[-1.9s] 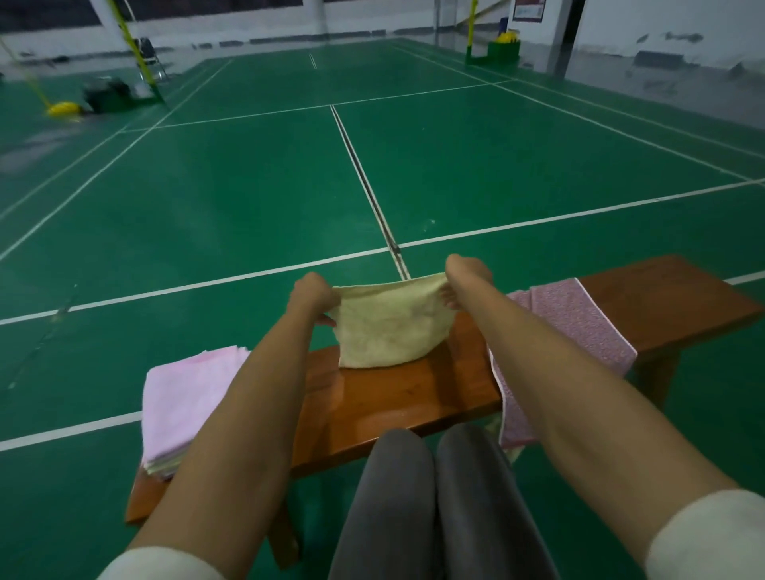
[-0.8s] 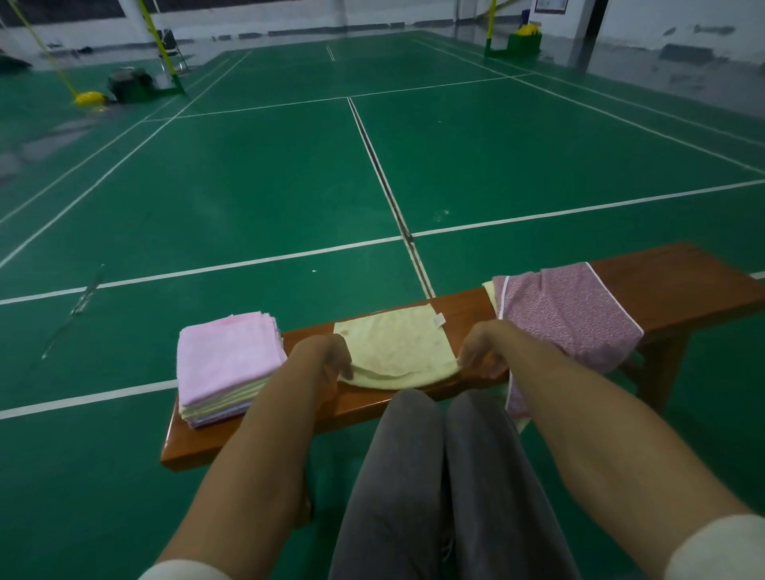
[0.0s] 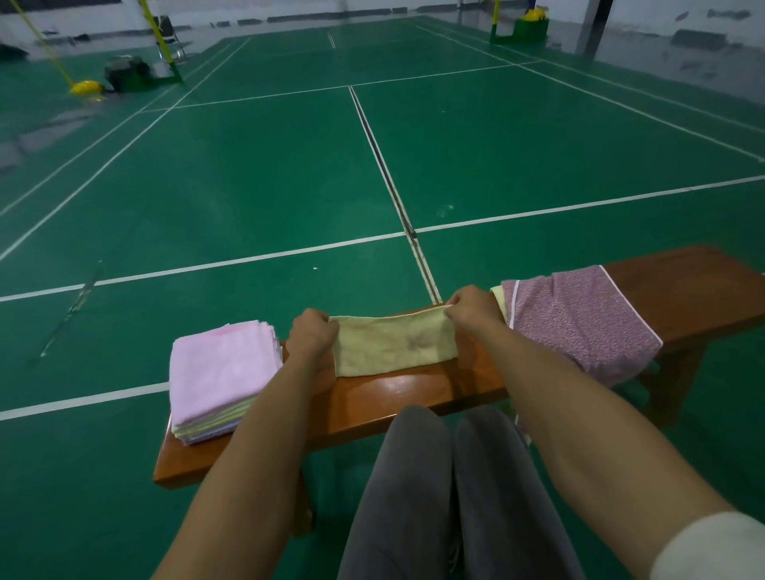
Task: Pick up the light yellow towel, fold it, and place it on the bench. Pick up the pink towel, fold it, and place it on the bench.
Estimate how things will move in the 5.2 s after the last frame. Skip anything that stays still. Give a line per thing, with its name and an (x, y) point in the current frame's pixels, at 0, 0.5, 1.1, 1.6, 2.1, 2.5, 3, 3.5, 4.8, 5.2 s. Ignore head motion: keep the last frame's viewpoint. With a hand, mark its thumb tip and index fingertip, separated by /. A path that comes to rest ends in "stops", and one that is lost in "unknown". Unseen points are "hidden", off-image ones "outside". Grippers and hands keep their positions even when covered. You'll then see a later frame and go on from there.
small light yellow towel: (394, 342) (392, 336) (391, 341) (373, 342) (356, 346) (361, 349) (339, 330) (220, 353) (226, 354) (237, 354)
left hand: (332, 325)/(332, 335) (335, 324)/(333, 335) (364, 344)/(337, 344) (340, 338)/(333, 342) (346, 347)/(344, 349) (356, 341)/(337, 346) (328, 316)/(321, 325) (191, 344)/(183, 362) (226, 358)/(213, 337) (239, 349)/(232, 311)
right hand: (456, 310)/(450, 310) (438, 297)/(443, 299) (425, 333)/(439, 321) (403, 320)/(395, 304) (376, 333)/(379, 319) (366, 342)/(381, 334) (345, 324)/(360, 321) (242, 339)/(255, 337) (231, 356)/(239, 330) (245, 348)/(258, 317)

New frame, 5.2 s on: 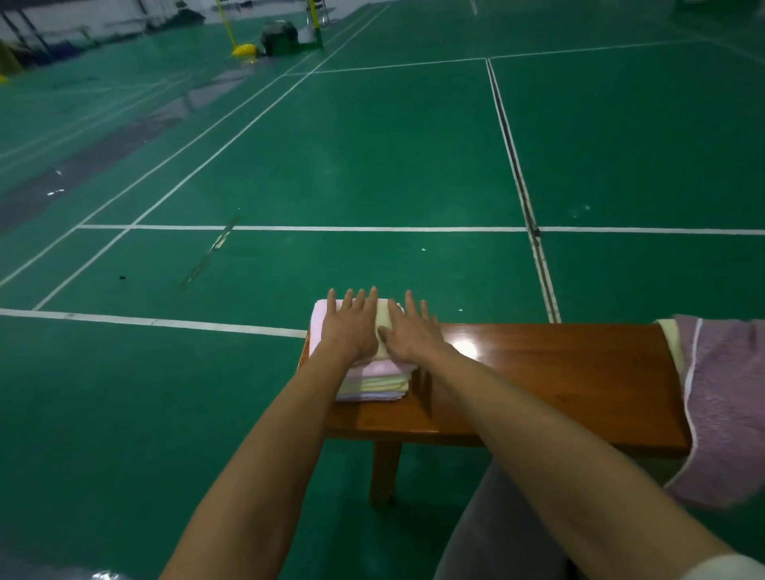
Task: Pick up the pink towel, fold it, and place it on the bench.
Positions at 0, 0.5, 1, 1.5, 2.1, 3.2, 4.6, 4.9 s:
pink speckled towel: (729, 404) (729, 404) (729, 404) (673, 392) (670, 401) (608, 258) (529, 278) (506, 275)
left hand: (372, 326)/(371, 287) (514, 320)/(517, 298) (687, 360)/(676, 354) (717, 382)/(710, 376) (737, 363)/(698, 360) (593, 208)/(576, 210) (430, 200)/(426, 225) (465, 204)/(438, 187)
right hand: (379, 327)/(393, 297) (527, 320)/(536, 300) (691, 356)/(693, 361) outside outside outside (703, 177)/(717, 178) (709, 183)/(693, 168)

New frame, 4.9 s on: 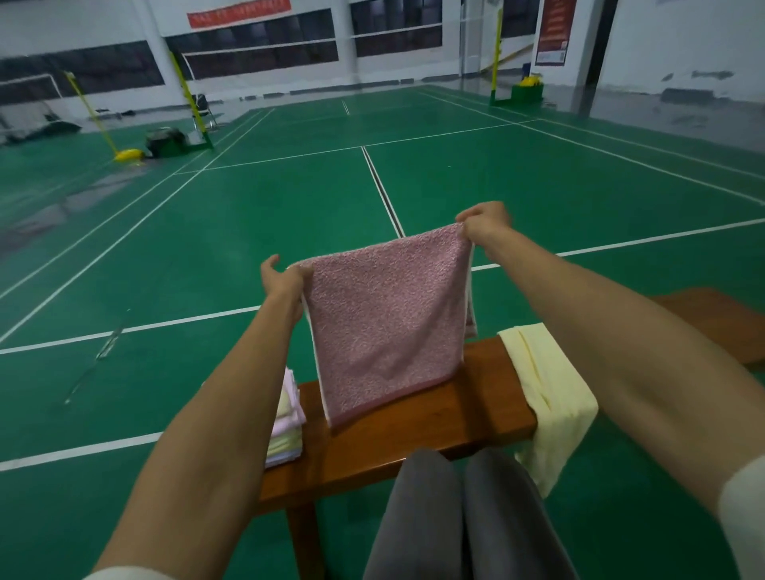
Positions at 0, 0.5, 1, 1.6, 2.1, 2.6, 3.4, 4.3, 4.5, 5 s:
pink speckled towel: (387, 321) (382, 310) (380, 323) (395, 311) (393, 293) (414, 397) (415, 403) (413, 383) stops
left hand: (313, 271)/(292, 260) (302, 264)/(293, 262) (294, 272)/(288, 281) (302, 266)/(301, 281) (303, 277)/(305, 276) (327, 396)/(321, 403) (329, 388)/(323, 389) (340, 357)/(338, 370) (342, 365)/(338, 377) (372, 385)/(349, 386)
right hand: (468, 232)/(458, 223) (455, 236)/(464, 226) (450, 243)/(459, 243) (481, 236)/(471, 243) (478, 239)/(470, 239) (517, 374)/(509, 366) (491, 364)/(496, 360) (475, 345)/(483, 346) (473, 354)/(480, 354) (452, 372)/(472, 363)

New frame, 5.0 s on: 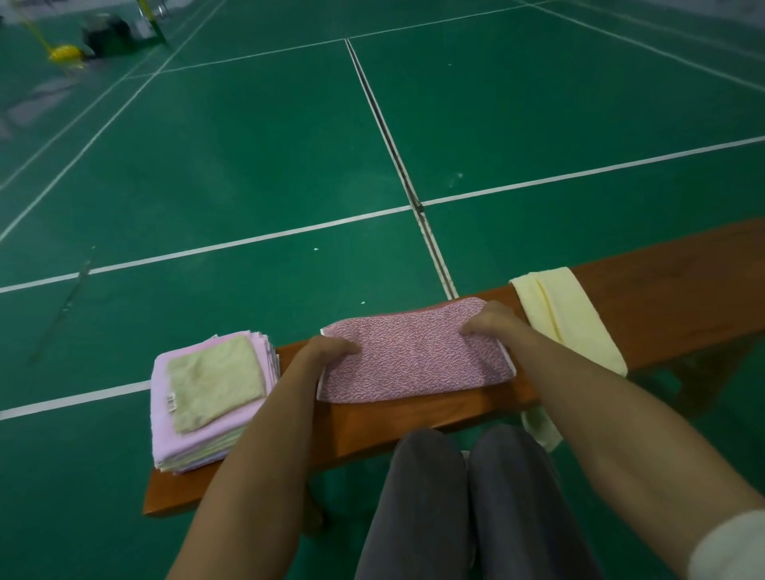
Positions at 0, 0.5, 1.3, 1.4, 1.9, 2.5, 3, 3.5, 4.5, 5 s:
pink speckled towel: (414, 353) (406, 354) (354, 372) (355, 372) (357, 360) (363, 356) (371, 359) (361, 357) (221, 373) (183, 395)
left hand: (363, 351)/(336, 349) (360, 355)/(339, 353) (320, 309)/(349, 344) (328, 302)/(353, 341) (329, 317)/(319, 342) (346, 316)/(345, 321) (344, 334)/(335, 342) (347, 337)/(322, 347) (202, 339)/(192, 348) (155, 368)/(146, 360)
right hand: (458, 333)/(481, 319) (443, 311)/(458, 293) (325, 318)/(337, 327) (327, 312)/(338, 330) (364, 342)/(398, 326) (386, 324)/(398, 338) (395, 315)/(405, 338) (369, 339)/(393, 334) (252, 343)/(271, 335) (235, 363)/(248, 350)

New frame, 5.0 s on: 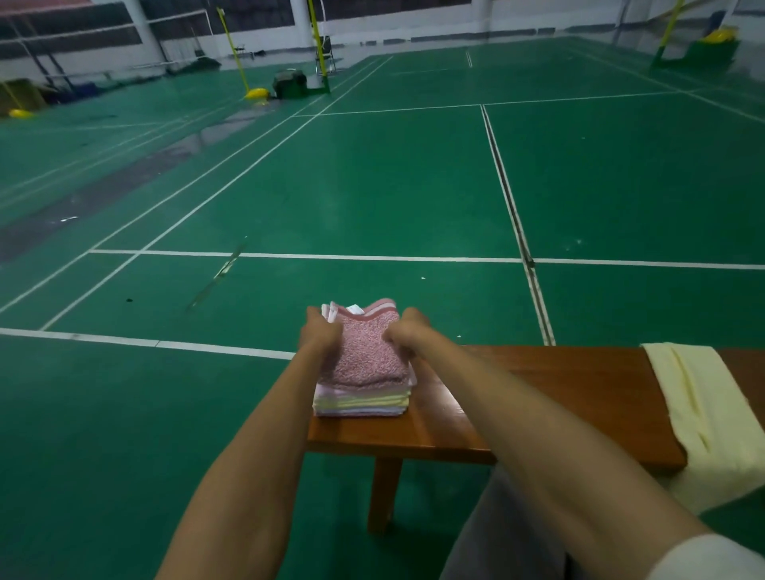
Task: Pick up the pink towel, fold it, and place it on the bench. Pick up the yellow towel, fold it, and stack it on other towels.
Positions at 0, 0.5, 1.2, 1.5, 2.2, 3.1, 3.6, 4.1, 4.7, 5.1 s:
yellow towel: (708, 419) (708, 419) (708, 419) (708, 419) (708, 419) (708, 419) (683, 431) (675, 425) (665, 416) (621, 382)
left hand: (333, 325)/(325, 318) (333, 338)/(328, 313) (358, 338)/(349, 316) (358, 339)/(350, 316) (411, 310)/(405, 299) (653, 372)/(642, 360) (699, 394)/(684, 386) (701, 402)/(673, 390) (653, 342)/(635, 349) (624, 300)/(609, 301)
right hand: (390, 339)/(399, 333) (394, 336)/(410, 317) (363, 338)/(373, 316) (364, 339)/(374, 317) (422, 321)/(425, 295) (668, 375)/(664, 361) (727, 421)/(731, 412) (723, 416)/(751, 413) (753, 374)/(741, 368) (694, 328)/(694, 327)

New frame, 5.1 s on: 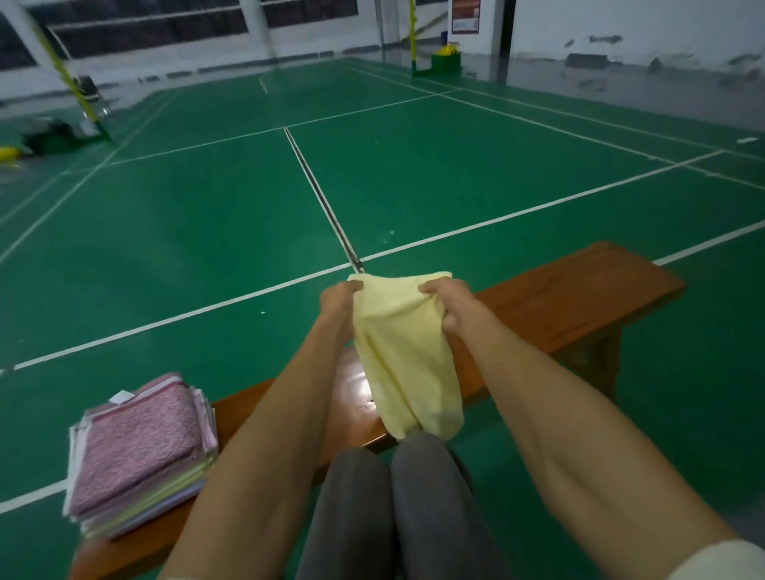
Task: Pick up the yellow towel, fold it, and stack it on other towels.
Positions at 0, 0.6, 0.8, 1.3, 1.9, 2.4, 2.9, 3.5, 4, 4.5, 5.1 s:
yellow towel: (404, 353) (355, 350) (353, 351) (346, 323) (354, 314) (345, 314) (342, 314) (345, 302) (339, 288) (324, 291) (313, 298)
left hand: (366, 290)/(361, 294) (305, 253)/(316, 254) (289, 248)/(300, 251) (268, 250)/(279, 256) (224, 272)/(232, 274) (234, 258)/(226, 248) (233, 268)/(223, 276) (225, 270)/(231, 249) (224, 246)/(218, 258) (220, 228)/(198, 243) (191, 226)/(192, 239)
right hand: (414, 295)/(423, 292) (353, 333)/(354, 358) (339, 322)/(354, 369) (372, 263)/(368, 271) (410, 243)/(431, 236) (400, 219)/(414, 206) (377, 231)/(389, 229) (406, 204)/(402, 193) (423, 181)/(416, 194) (420, 192)/(409, 192) (395, 208)/(392, 199)

